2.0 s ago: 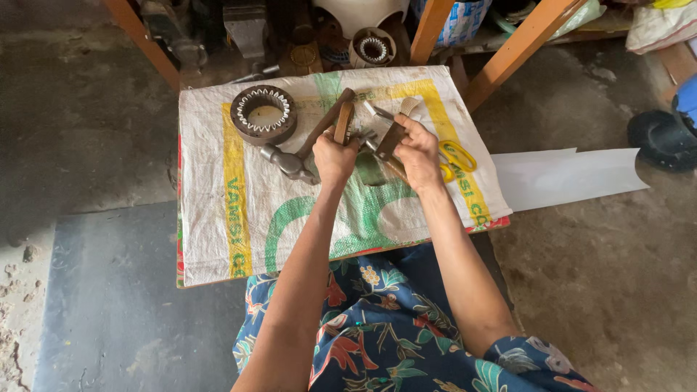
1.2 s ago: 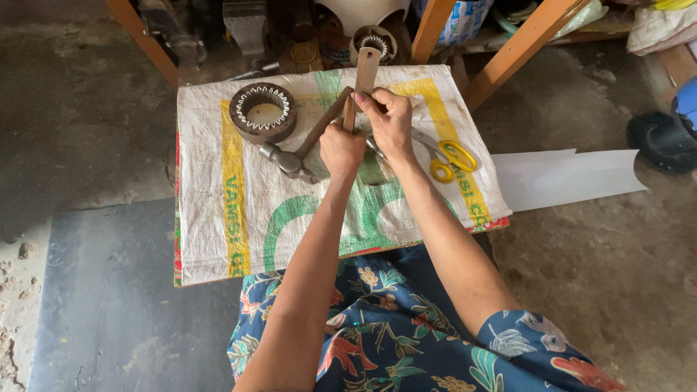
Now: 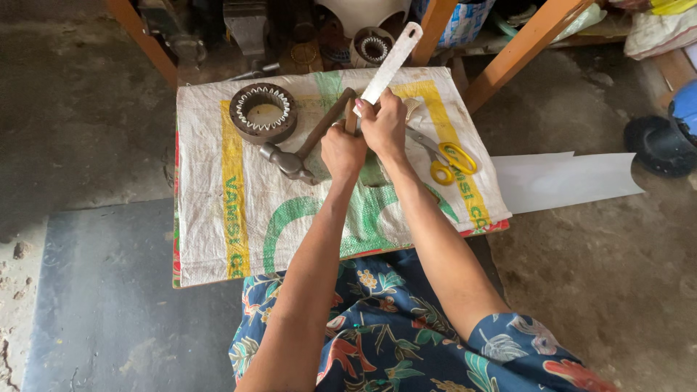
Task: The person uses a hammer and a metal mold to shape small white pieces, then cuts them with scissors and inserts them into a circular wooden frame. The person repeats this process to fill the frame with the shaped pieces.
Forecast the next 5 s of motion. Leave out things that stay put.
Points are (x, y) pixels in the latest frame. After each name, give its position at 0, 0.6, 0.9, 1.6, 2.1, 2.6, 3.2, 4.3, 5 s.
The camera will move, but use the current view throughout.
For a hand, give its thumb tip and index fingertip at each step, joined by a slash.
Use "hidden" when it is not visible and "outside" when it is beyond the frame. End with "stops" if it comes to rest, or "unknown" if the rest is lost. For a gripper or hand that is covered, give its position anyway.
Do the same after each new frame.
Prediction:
brown slotted stator ring: (351, 118) (349, 112) (350, 116) (351, 119) (350, 118) (355, 131) (351, 126) (353, 116) (353, 119)
steel ruler: (388, 69) (372, 83) (381, 70) (381, 69) (384, 71) (398, 70) (386, 69) (387, 85) (432, 90)
left hand: (363, 125)/(352, 125) (359, 121)/(351, 126) (358, 124)/(350, 127) (358, 125)/(350, 126) (360, 125)/(348, 126) (369, 142)/(355, 137) (363, 133)/(353, 136) (363, 126)/(353, 133) (366, 133)/(353, 129)
right hand: (361, 99)/(368, 98) (351, 116)/(362, 115) (356, 105)/(368, 108) (355, 103)/(365, 108) (356, 106)/(368, 110) (367, 102)/(380, 109) (359, 107)/(376, 113) (357, 120)/(367, 121) (398, 111)/(401, 114)

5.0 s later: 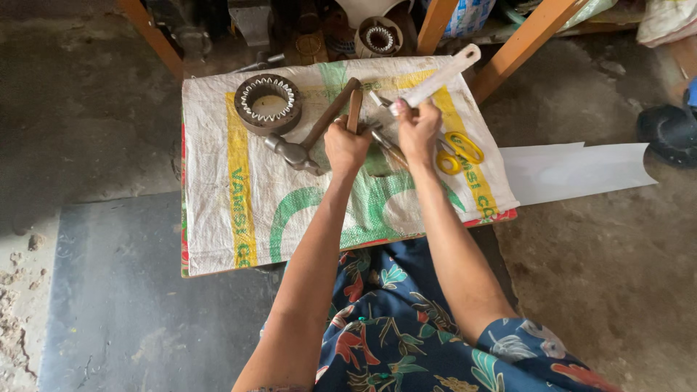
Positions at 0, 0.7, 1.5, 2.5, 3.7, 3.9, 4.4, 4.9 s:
brown slotted stator ring: (355, 112) (349, 113) (341, 111) (340, 111) (344, 103) (349, 102) (344, 108) (346, 109)
steel ruler: (435, 81) (402, 107) (405, 107) (387, 112) stops
left hand: (369, 126)/(355, 122) (360, 109)/(347, 103) (353, 107)/(342, 97) (350, 128)/(327, 106) (342, 135)/(319, 101) (337, 125)/(324, 100) (325, 124)/(320, 109) (328, 128)/(319, 112)
right hand: (400, 103)/(404, 106) (393, 131)/(404, 120) (392, 136)/(401, 133) (419, 114)/(425, 111) (415, 140)/(400, 126) (416, 137)/(410, 128) (431, 126)/(421, 134) (429, 118)/(429, 137)

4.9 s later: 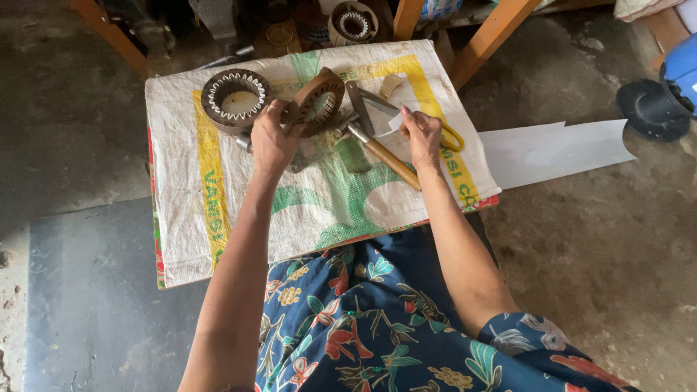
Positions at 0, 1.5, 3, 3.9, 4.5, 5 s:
brown slotted stator ring: (317, 105) (303, 105) stops
yellow-handled scissors: (414, 123) (414, 123) (406, 164) (376, 162) (389, 170) (391, 161)
small white paper strip: (394, 124) (340, 170) (357, 138) (335, 101) (332, 93) (356, 115)
left hand: (300, 125)/(289, 109) (335, 170)/(337, 171) (349, 141)/(350, 138) (333, 105)/(334, 105) (330, 99)/(330, 97) (352, 124)/(354, 118)
right hand: (404, 110)/(405, 129) (358, 139)/(350, 166) (416, 181)/(417, 163) (397, 189)/(390, 169) (409, 196)/(401, 184) (404, 186)/(400, 170)

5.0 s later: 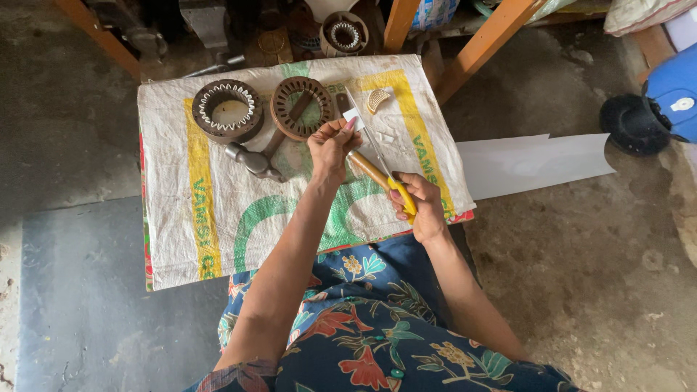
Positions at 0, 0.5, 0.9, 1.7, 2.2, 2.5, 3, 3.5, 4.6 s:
yellow-handled scissors: (386, 170) (388, 169) (388, 170) (385, 173) (384, 172) (382, 173) (381, 174) (382, 173) (391, 145)
small white paper strip: (353, 119) (359, 122) (359, 124) (359, 126) (360, 126) (360, 127) (360, 126) (362, 130) (350, 134)
left hand: (349, 127)/(350, 122) (354, 130)/(354, 126) (356, 128)/(354, 127) (357, 130)/(357, 129) (358, 130)/(357, 125) (359, 129)/(357, 128) (359, 129)/(357, 127) (363, 132)/(359, 128) (351, 139)/(350, 131)
right hand: (397, 192)/(393, 176) (398, 192)/(393, 177) (396, 190)/(393, 181) (389, 197)/(391, 186) (388, 192)/(388, 182) (385, 193)/(385, 184) (384, 198)/(384, 182) (384, 193)/(385, 182) (384, 174)/(399, 159)

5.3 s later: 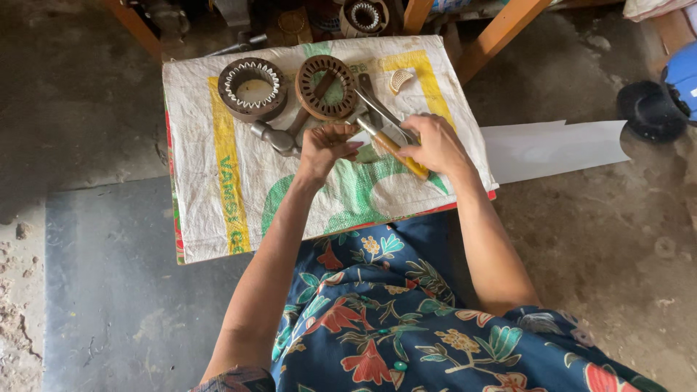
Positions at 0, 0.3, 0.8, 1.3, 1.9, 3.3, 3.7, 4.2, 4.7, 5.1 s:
brown slotted stator ring: (327, 87) (327, 87) (327, 87) (327, 87) (327, 87) (326, 95) (327, 107) (335, 109) stops
small white paper strip: (359, 138) (354, 148) (356, 164) (347, 166) (352, 167) (353, 162) (353, 155) (343, 127) hidden hidden
left hand: (356, 144)/(356, 130) (347, 153)/(345, 136) (354, 170)/(354, 166) (344, 165)/(347, 169) (349, 170)/(350, 165) (329, 88)/(312, 57) (348, 84)/(342, 78) (354, 86)/(341, 88) (360, 88)/(347, 89) (359, 88)/(345, 89)
right hand: (400, 153)/(403, 125) (363, 155)/(359, 143) (361, 166)/(357, 155) (351, 172)/(347, 163) (350, 182)/(345, 154) (352, 166)/(357, 167) (353, 157)/(357, 159) (345, 126)/(349, 129) (352, 122)/(348, 123) (351, 124)/(352, 128)

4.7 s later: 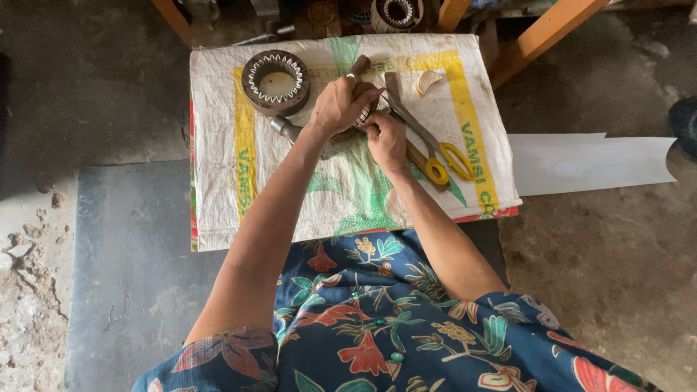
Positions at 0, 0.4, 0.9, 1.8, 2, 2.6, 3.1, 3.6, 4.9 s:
left hand: (379, 91)/(367, 90) (379, 90)/(366, 89) (379, 87)/(366, 93) (380, 89)/(366, 88) (381, 88)/(368, 88) (379, 90)/(369, 91) (381, 89)/(367, 89) (378, 91)/(370, 90) (375, 99)/(365, 57)
right hand: (370, 123)/(366, 124) (370, 125)/(370, 129) (369, 124)/(370, 130) (367, 130)/(367, 129) (369, 129)/(367, 128) (364, 128)/(367, 130) (361, 129)/(363, 128) (361, 134)/(382, 130) (361, 135)/(369, 129)

